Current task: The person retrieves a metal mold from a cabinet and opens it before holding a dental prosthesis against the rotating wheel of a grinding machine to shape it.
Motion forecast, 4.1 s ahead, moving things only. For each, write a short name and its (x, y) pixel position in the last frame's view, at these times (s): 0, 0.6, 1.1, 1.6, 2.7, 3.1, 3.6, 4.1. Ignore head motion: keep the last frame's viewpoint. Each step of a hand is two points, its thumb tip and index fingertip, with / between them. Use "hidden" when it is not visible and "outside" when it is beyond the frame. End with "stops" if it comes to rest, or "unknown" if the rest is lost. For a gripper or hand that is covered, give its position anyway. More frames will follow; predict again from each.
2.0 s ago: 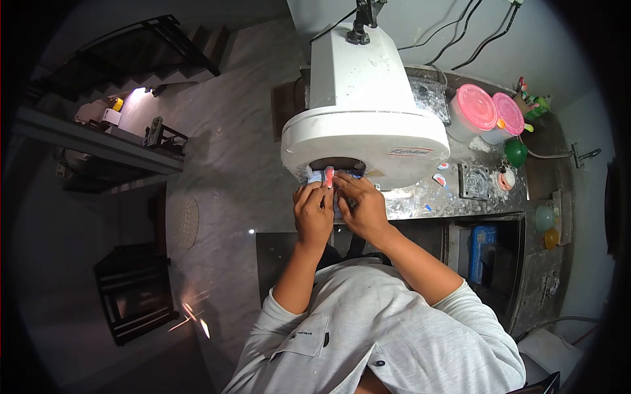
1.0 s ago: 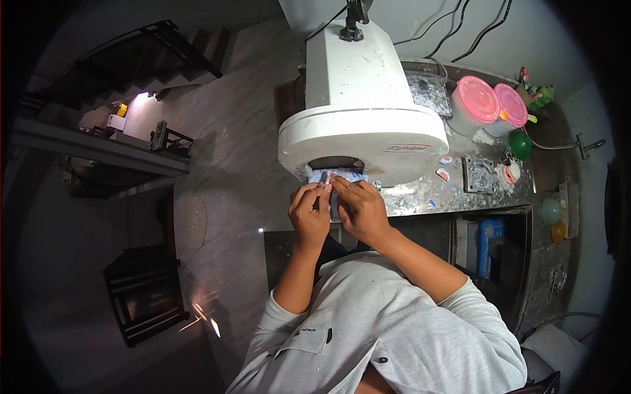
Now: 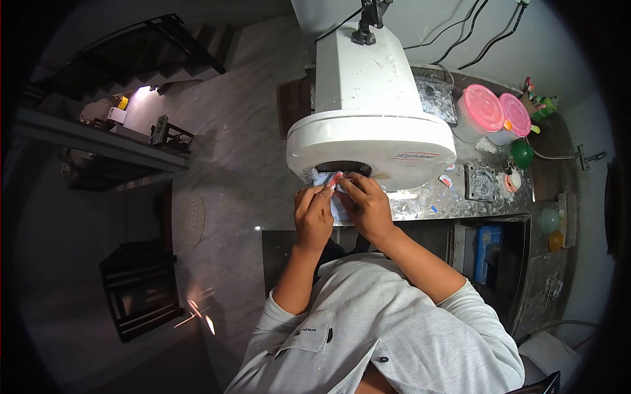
left hand: (330, 190)/(332, 185) (325, 183)/(326, 181) (324, 182)/(324, 178) (321, 179)/(315, 184) (323, 178)/(316, 184) (322, 178)/(314, 183) (319, 186)/(318, 180) (330, 196)/(327, 186)

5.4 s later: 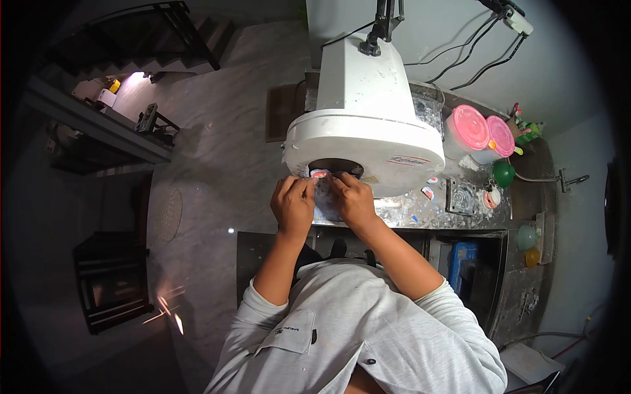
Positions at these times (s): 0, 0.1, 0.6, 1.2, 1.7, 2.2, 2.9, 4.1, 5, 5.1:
left hand: (314, 179)/(309, 178) (314, 179)/(310, 179) (314, 176)/(299, 188) (314, 173)/(297, 187) (315, 171)/(298, 186) (313, 171)/(299, 185) (314, 175)/(299, 187) (318, 179)/(312, 182) stops

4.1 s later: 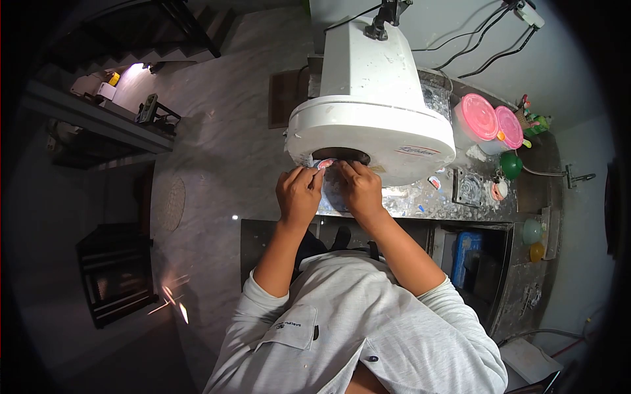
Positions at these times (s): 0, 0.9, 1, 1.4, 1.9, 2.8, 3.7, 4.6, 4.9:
pink dental prosthesis on trimmed blue cast: (324, 164) (324, 161) (324, 161) (325, 161) (331, 173) (331, 167) (331, 165) (330, 176) (329, 169)
left hand: (322, 168)/(316, 171) (322, 163)/(312, 171) (322, 163)/(312, 171) (322, 163)/(312, 170) (325, 177)/(320, 174) (320, 185)/(329, 165) (320, 187)/(329, 162) (321, 180)/(320, 172) (320, 171)/(317, 166)
right hand: (344, 175)/(340, 158) (343, 174)/(340, 160) (342, 173)/(340, 160) (341, 173)/(339, 161) (342, 184)/(345, 177) (332, 178)/(339, 163) (331, 175)/(335, 160) (340, 177)/(340, 171) (342, 173)/(341, 167)

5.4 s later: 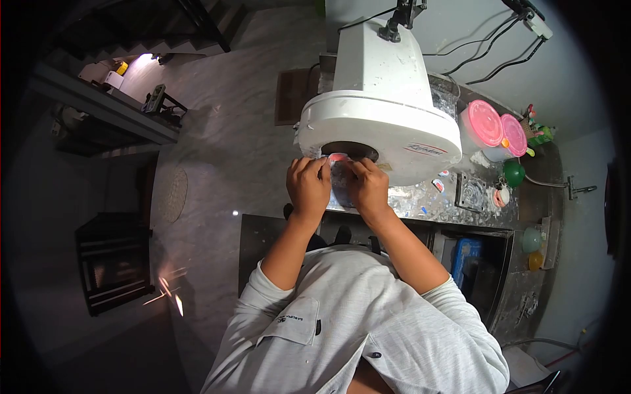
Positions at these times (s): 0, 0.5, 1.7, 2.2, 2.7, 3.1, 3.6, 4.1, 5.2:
pink dental prosthesis on trimmed blue cast: (337, 158) (337, 157) (336, 158) (337, 158) (338, 160) (337, 160) (338, 160) (340, 161) (427, 207)
left hand: (328, 160)/(325, 158) (328, 158)/(324, 156) (328, 165)/(329, 156) (330, 167)/(331, 155) (330, 168)/(331, 155) (329, 171)/(332, 157) (330, 173)/(335, 158) (329, 173)/(335, 156) (351, 194)/(358, 181)
right hand: (349, 168)/(346, 159) (348, 167)/(346, 158) (344, 165)/(348, 156) (345, 164)/(350, 157) (341, 164)/(348, 161) (339, 166)/(347, 167) (339, 167)/(347, 172) (340, 168)/(347, 170) (423, 209)/(426, 213)

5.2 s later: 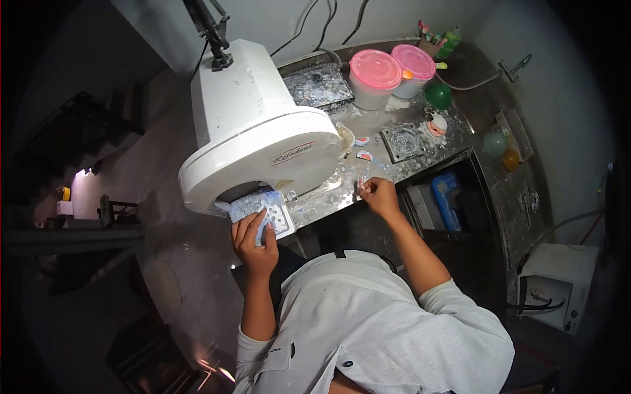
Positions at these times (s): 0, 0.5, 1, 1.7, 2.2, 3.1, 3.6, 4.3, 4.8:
pink dental prosthesis on pale blue cast: (362, 141) (362, 141) (369, 157) (259, 209) (243, 203) (243, 203) (245, 205) (245, 200) (243, 199)
left hand: (268, 224)/(267, 210) (271, 224)/(268, 207) (273, 223)/(267, 208) (253, 229)/(245, 211) (253, 228)/(239, 206) (255, 230)/(238, 203) (241, 224)/(236, 210) (257, 226)/(237, 205) (262, 228)/(239, 202)
right hand: (359, 188)/(365, 189) (372, 142)/(370, 131) (378, 167)/(379, 158) (270, 214)/(273, 212) (252, 212)/(249, 207) (249, 217)/(249, 214) (262, 207)/(253, 201) (265, 212)/(258, 206) (263, 212)/(257, 207)

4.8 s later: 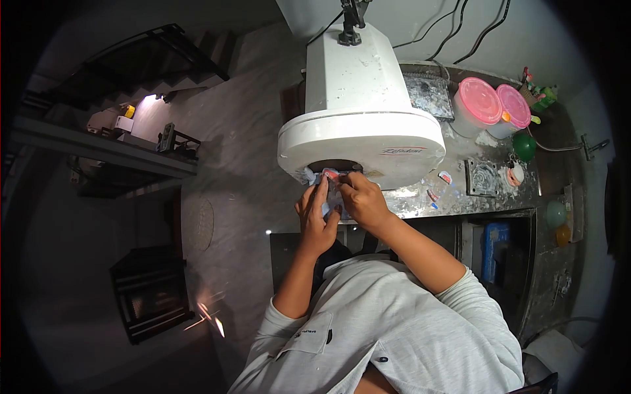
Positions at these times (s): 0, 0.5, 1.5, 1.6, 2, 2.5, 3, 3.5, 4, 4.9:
left hand: (336, 207)/(325, 175) (336, 210)/(325, 174) (337, 210)/(323, 181) (339, 212)/(325, 181) (344, 216)/(328, 175) (346, 214)/(330, 173) (346, 213)/(330, 172) (342, 212)/(328, 172) (335, 212)/(325, 182) (330, 180)/(324, 173)
right hand: (344, 193)/(340, 186) (343, 194)/(338, 185) (347, 190)/(340, 180) stops

